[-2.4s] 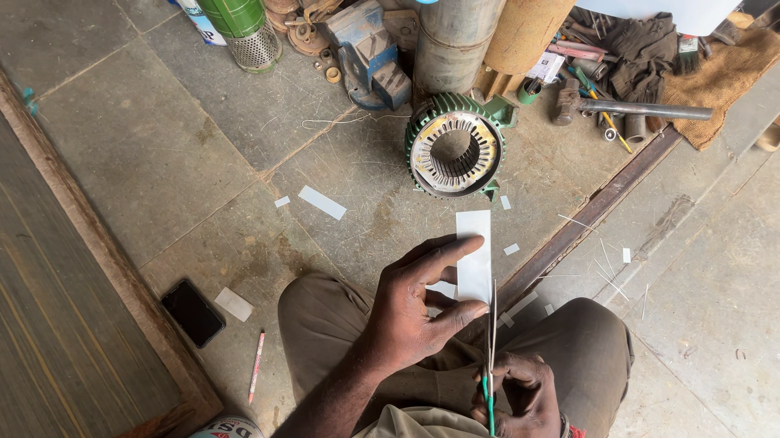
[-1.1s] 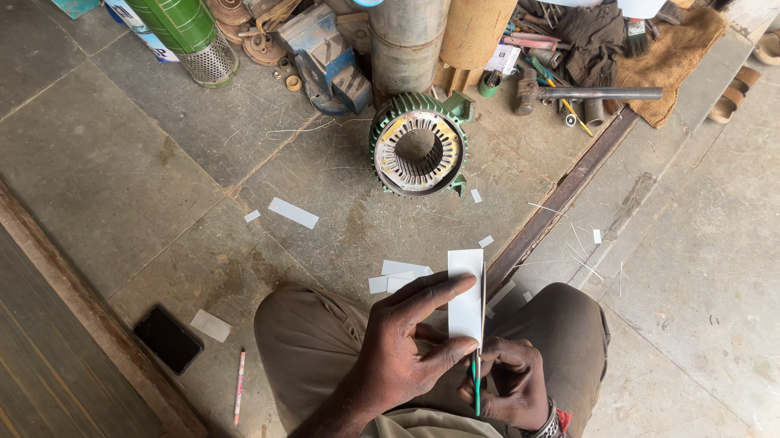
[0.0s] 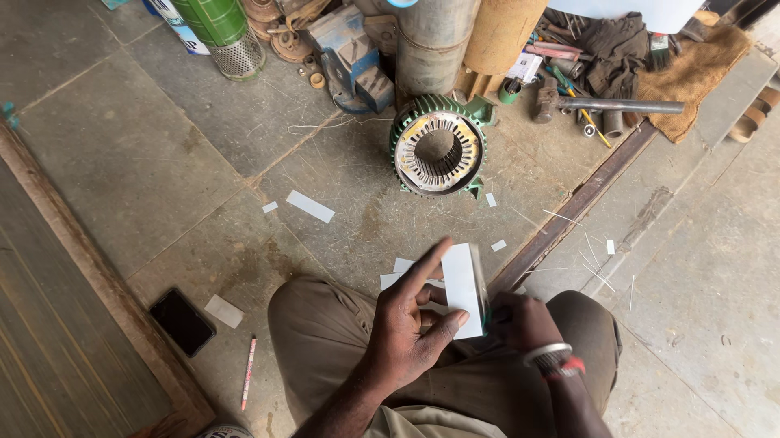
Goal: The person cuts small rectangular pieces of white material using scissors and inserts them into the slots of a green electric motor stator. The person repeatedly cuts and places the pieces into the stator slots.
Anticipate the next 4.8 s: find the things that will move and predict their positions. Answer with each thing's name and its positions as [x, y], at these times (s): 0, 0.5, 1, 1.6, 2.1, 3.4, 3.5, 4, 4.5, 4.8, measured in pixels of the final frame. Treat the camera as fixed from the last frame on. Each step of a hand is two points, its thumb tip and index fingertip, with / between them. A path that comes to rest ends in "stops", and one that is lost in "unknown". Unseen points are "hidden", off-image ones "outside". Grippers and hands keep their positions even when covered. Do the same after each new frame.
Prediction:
green-handled scissors: [484, 301] [482, 268] stops
green electric motor stator: [439, 146] [439, 146] [439, 146] [439, 146] [439, 146] [392, 166] [375, 163] [373, 164] [393, 157] [409, 160]
white insulation strip: [462, 291] [436, 297] [457, 315] [458, 329] [454, 298] hidden hidden hidden hidden hidden
left hand: [464, 314]/[446, 246] [429, 288]/[414, 274] [434, 307]/[444, 299] [430, 327]/[442, 326] [425, 291]/[428, 280] [348, 172]/[367, 174] [332, 167]/[333, 168] [355, 159]/[316, 150] [391, 159]/[342, 138] [423, 156]/[368, 136]
right hand: [492, 321]/[493, 308] [487, 283]/[483, 267] [449, 333]/[450, 302] [445, 345]/[445, 315] [460, 319]/[460, 288] [439, 156]/[439, 155] [427, 158]/[428, 156] [429, 176]/[435, 180] [428, 161]/[444, 150] [448, 166]/[451, 163]

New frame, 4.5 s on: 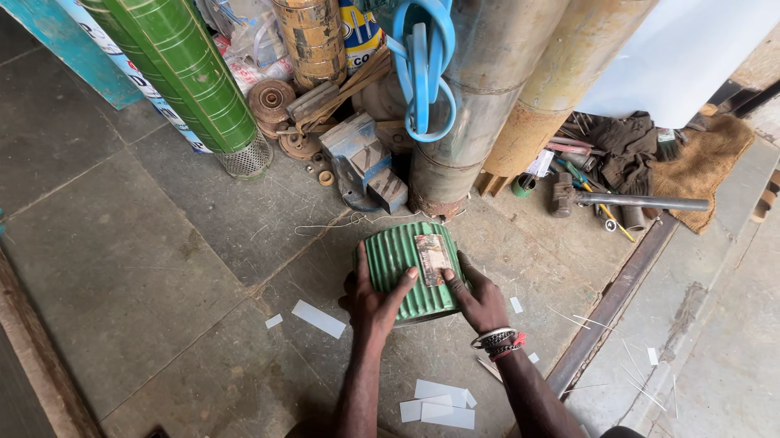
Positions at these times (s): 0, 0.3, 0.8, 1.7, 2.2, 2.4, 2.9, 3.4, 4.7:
green electric motor stator: [412, 273] [428, 272] [431, 270] [433, 277] stops
white insulation strip: hidden hidden hidden outside [469, 436] [453, 418] [417, 328] [445, 320] [464, 330]
left hand: [410, 275]/[353, 246] [445, 273]/[382, 244] [444, 266]/[386, 240] outside [445, 420]/[452, 422] [433, 400]/[440, 400] [417, 371]/[417, 344] [440, 364]/[445, 342] [464, 364]/[469, 345]
right hand: [449, 273]/[462, 253] [468, 272]/[468, 263] [468, 260]/[469, 250] outside outside/[465, 417] [446, 427]/[451, 403] [417, 325]/[422, 323] [444, 315]/[450, 315] [458, 324]/[467, 324]

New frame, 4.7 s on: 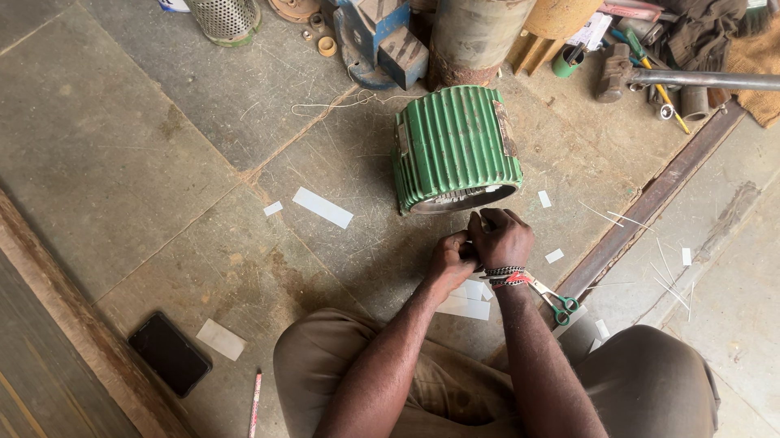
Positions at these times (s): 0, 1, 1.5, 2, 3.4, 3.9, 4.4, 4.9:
green electric motor stator: [457, 150] [457, 150] [443, 158] [452, 159] [460, 172] [474, 164] [468, 169] [488, 170]
white insulation strip: [480, 221] [516, 230] [514, 245] [514, 245] hidden hidden [508, 251] [500, 226]
left hand: [477, 259]/[483, 240] [433, 224]/[427, 214] [382, 117]/[385, 115] [390, 131]/[399, 135] [446, 104]/[423, 121] [487, 102]/[448, 100] [494, 104]/[457, 99] [449, 245]/[453, 244]
right hand: [475, 215]/[484, 216] [505, 228]/[521, 218] [445, 223]/[454, 198] [420, 246]/[449, 194] [537, 231]/[482, 195] [559, 222]/[505, 183] [517, 225]/[505, 214] [489, 229]/[500, 215]

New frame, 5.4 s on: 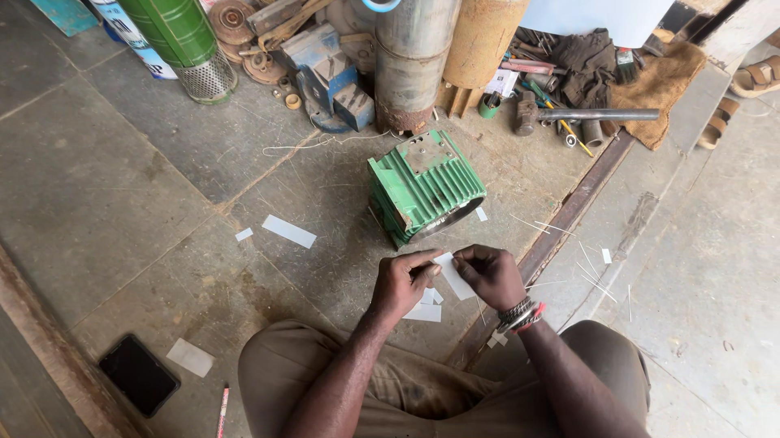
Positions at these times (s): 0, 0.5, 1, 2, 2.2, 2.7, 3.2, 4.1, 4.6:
white insulation strip: [455, 276] [454, 294] [454, 292] [419, 237] stops
left hand: [437, 271]/[439, 251] [432, 282]/[433, 276] [431, 292]/[436, 286] [423, 267]/[419, 249] [427, 269]/[418, 242] [431, 274]/[417, 238] [431, 274]/[423, 242] [429, 274]/[417, 235] [438, 270]/[420, 236]
right hand: [457, 265]/[456, 259] [451, 285]/[447, 277] [447, 308]/[443, 284] [420, 242]/[425, 237] [420, 238]/[423, 232] [417, 238]/[420, 234] [419, 236]/[421, 234] [417, 231]/[421, 229] [420, 247]/[429, 244]

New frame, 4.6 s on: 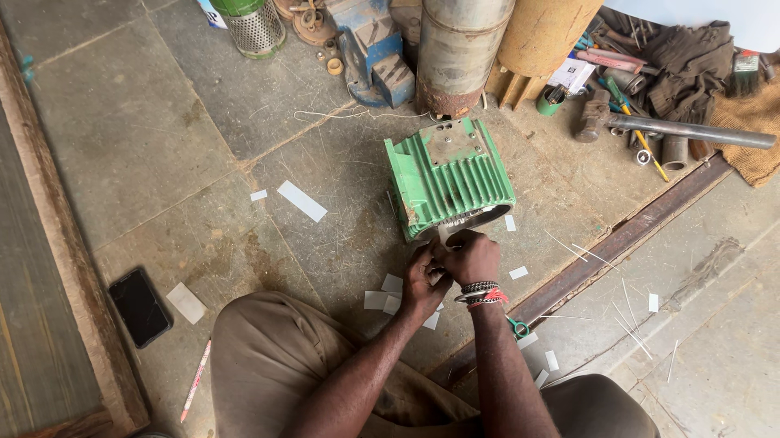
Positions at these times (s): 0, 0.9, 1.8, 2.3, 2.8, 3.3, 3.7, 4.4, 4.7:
left hand: [451, 273]/[440, 233] [432, 270]/[423, 247] [403, 239]/[374, 208] [403, 256]/[404, 197] [403, 254]/[400, 198] [400, 255]/[400, 197] [401, 255]/[402, 199] [402, 257]/[400, 202] [404, 252]/[407, 197]
right hand: [437, 245]/[449, 243] [444, 238]/[449, 241] [441, 247]/[445, 250] [435, 253]/[441, 240] [425, 278]/[439, 242] [423, 282]/[441, 242] [424, 286]/[439, 236] [426, 288]/[434, 233] [429, 281]/[436, 226]

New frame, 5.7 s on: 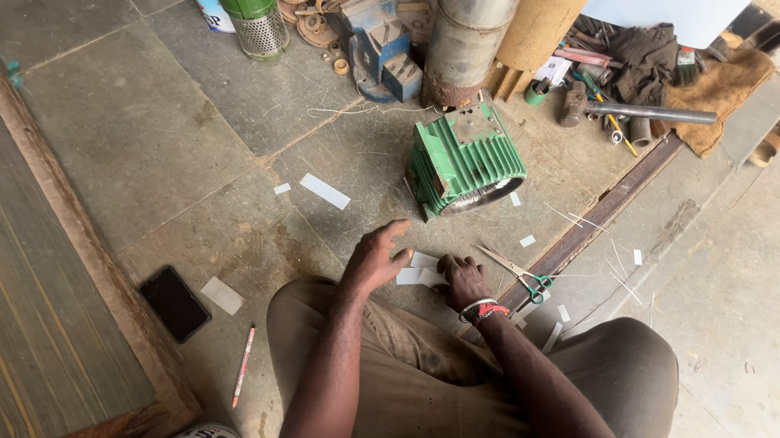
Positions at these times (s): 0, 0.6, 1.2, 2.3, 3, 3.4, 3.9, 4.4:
green-handled scissors: [518, 270] [518, 270] [518, 270] [518, 270] [518, 277] [514, 282] [490, 356] [492, 361]
white insulation strip: [435, 279] [473, 256] [462, 242] [475, 287] [450, 241] [449, 242] [463, 243] [480, 248]
left hand: [410, 255]/[404, 224] [448, 259]/[451, 256] [450, 247]/[443, 218] [453, 300]/[462, 268] [453, 255]/[448, 224] [453, 253]/[447, 222] [467, 277]/[458, 226] [483, 288]/[475, 233]
right hand: [436, 284]/[440, 265] [503, 269]/[508, 244] [490, 268]/[487, 262] [495, 261]/[495, 255] [529, 284]/[531, 271] [524, 302]/[527, 299] [487, 422]/[499, 372] [485, 417]/[501, 373]

